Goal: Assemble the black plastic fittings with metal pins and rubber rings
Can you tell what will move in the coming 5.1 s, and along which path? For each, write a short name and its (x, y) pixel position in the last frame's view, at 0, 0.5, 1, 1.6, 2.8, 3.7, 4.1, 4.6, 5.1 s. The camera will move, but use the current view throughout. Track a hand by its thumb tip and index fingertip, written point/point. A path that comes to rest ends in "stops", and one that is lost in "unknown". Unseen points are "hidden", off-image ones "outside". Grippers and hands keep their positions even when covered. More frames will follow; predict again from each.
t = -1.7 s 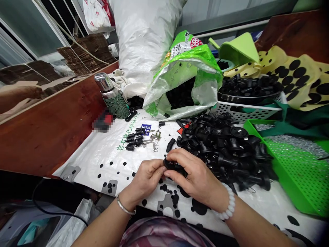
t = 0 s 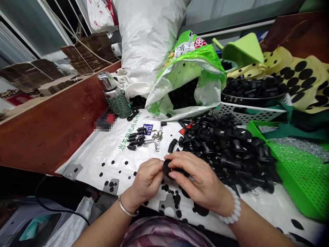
left hand: (164, 169)/(172, 168) (165, 169)/(173, 169) (167, 169)/(171, 173) (167, 169)/(171, 173) (167, 167)/(170, 172) (170, 167)/(171, 174) (170, 167)/(173, 171) (172, 170)/(174, 177) (169, 169)/(172, 177)
right hand: (174, 172)/(169, 169) (175, 171)/(169, 170) (175, 170)/(169, 168) (175, 168)/(171, 166) (172, 175)/(167, 159) (171, 173)/(165, 156) (176, 165)/(168, 162) (177, 166)/(170, 166) (175, 164)/(171, 164)

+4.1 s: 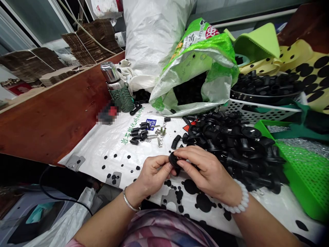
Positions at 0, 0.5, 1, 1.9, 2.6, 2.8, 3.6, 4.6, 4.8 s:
round black plastic cap: (174, 161) (175, 162) (174, 162) (176, 160) (179, 154) (180, 151) (185, 149) (195, 142) (194, 143)
flat metal pin: hidden hidden hidden hidden (172, 157) (173, 153) (178, 152) (201, 141) (200, 143)
left hand: (174, 163)/(176, 168) (177, 166)/(178, 173) (173, 165)/(175, 173) (175, 162)/(178, 167) (167, 158)/(170, 156) (149, 135)/(151, 133) (152, 120)/(151, 123) (171, 136)/(177, 136) (172, 137)/(179, 137)
right hand: (182, 161)/(173, 158) (182, 162)/(175, 162) (180, 161)/(176, 160) (181, 159)/(177, 159) (183, 152)/(180, 152) (185, 150)/(183, 149) (190, 149)/(188, 149) (203, 147)/(202, 140) (202, 149)/(201, 140)

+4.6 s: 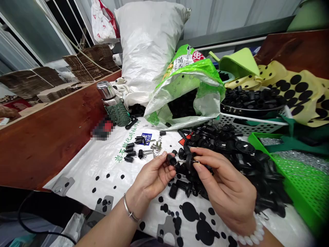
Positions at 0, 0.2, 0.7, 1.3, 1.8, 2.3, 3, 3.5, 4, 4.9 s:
round black plastic cap: (189, 162) (187, 164) (187, 166) (180, 173) (171, 192) (173, 241) outside (169, 246) (174, 226) (170, 236)
flat metal pin: (194, 161) (193, 164) (193, 165) (184, 170) hidden hidden hidden (172, 243) (176, 218) (170, 239)
black plastic sleeve fitting: (171, 160) (174, 162) (176, 167) (173, 175) (163, 193) (163, 233) outside outside (166, 233) hidden
left hand: (166, 153)/(171, 154) (166, 155)/(173, 155) (172, 160)/(177, 162) (170, 173)/(173, 171) (163, 197)/(162, 187) (159, 236)/(161, 220) outside/(147, 239) (154, 242)/(158, 234) (162, 230)/(172, 228) outside/(177, 223)
right hand: (197, 168)/(195, 161) (196, 170)/(194, 162) (196, 170)/(191, 164) (187, 175)/(178, 162) (175, 200)/(166, 178) outside/(169, 223) outside/(152, 239) outside/(165, 240) outside/(179, 217) (179, 242)/(173, 227)

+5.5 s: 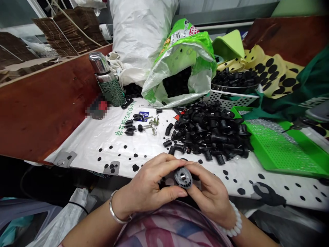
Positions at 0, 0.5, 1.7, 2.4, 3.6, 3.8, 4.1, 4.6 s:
round black plastic cap: (183, 177) (185, 177) (184, 183) (184, 178) (185, 179) (180, 167) (178, 165) (170, 159)
black plastic sleeve fitting: hidden hidden hidden hidden hidden (176, 174) (184, 170) (176, 161)
left hand: (185, 194)/(191, 163) (195, 193)/(183, 170) (191, 203)/(199, 176) (196, 200)/(193, 161) (185, 176)/(195, 166) (177, 162)/(184, 157) (173, 159)/(181, 154) (166, 151)/(173, 149)
right hand: (187, 180)/(183, 170) (186, 182)/(181, 173) (185, 197)/(175, 184) (183, 190)/(179, 181) (185, 183)/(186, 173) (183, 176)/(181, 164) (182, 174)/(179, 163) (177, 165)/(172, 158)

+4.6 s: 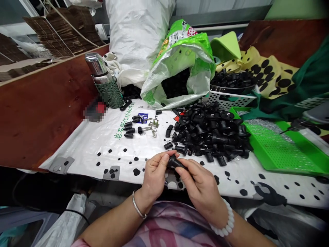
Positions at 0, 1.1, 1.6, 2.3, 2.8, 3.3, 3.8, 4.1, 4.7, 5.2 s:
round black plastic cap: (172, 162) (161, 151) (192, 124) hidden hidden hidden hidden hidden hidden hidden
black plastic sleeve fitting: (178, 165) (166, 154) (197, 125) hidden hidden hidden hidden hidden hidden hidden
round black plastic cap: hidden hidden hidden hidden (160, 101) (135, 149) (135, 150) (138, 150) (133, 150) (141, 152)
flat metal pin: hidden hidden hidden hidden hidden hidden (151, 127) (143, 144) (153, 147) (145, 151)
left hand: (168, 154)/(175, 151) (160, 152)/(163, 144) (153, 150)/(150, 136) (161, 160)/(165, 149) (151, 150)/(153, 140) (133, 147)/(136, 140) (133, 149)/(135, 142) (139, 151)/(138, 140) (135, 155)/(136, 142) (142, 156)/(144, 146)
right hand: (179, 168)/(175, 162) (163, 156)/(165, 153) (191, 125)/(193, 124) (163, 103)/(165, 98) (158, 102)/(158, 102) (150, 132)/(154, 131) (154, 129)/(154, 131) (149, 142)/(147, 146) (159, 147)/(155, 147) (150, 153)/(145, 152)

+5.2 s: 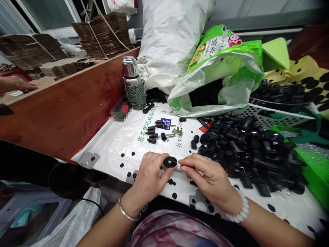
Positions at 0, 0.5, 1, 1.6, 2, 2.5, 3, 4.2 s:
round black plastic cap: (170, 162) (172, 167) (178, 176) (180, 171) (185, 172) (186, 175) (183, 175) (221, 162)
flat metal pin: (177, 163) (178, 170) hidden hidden hidden hidden hidden (225, 159)
black plastic sleeve fitting: (163, 137) (163, 137) (163, 137) (163, 137) (163, 137) (163, 137) (163, 137) (178, 141)
left hand: (171, 167)/(173, 156) (174, 173)/(178, 160) (178, 180)/(182, 170) (175, 171)/(180, 170) (178, 174)/(185, 176) (178, 173)/(184, 175) (179, 173)/(189, 174) (181, 146)/(184, 139)
right hand: (184, 167)/(177, 164) (185, 173)/(176, 171) (183, 178)/(179, 181) (185, 171)/(181, 173) (187, 181)/(184, 165) (185, 186)/(182, 164) (191, 178)/(187, 174) (228, 165)/(224, 159)

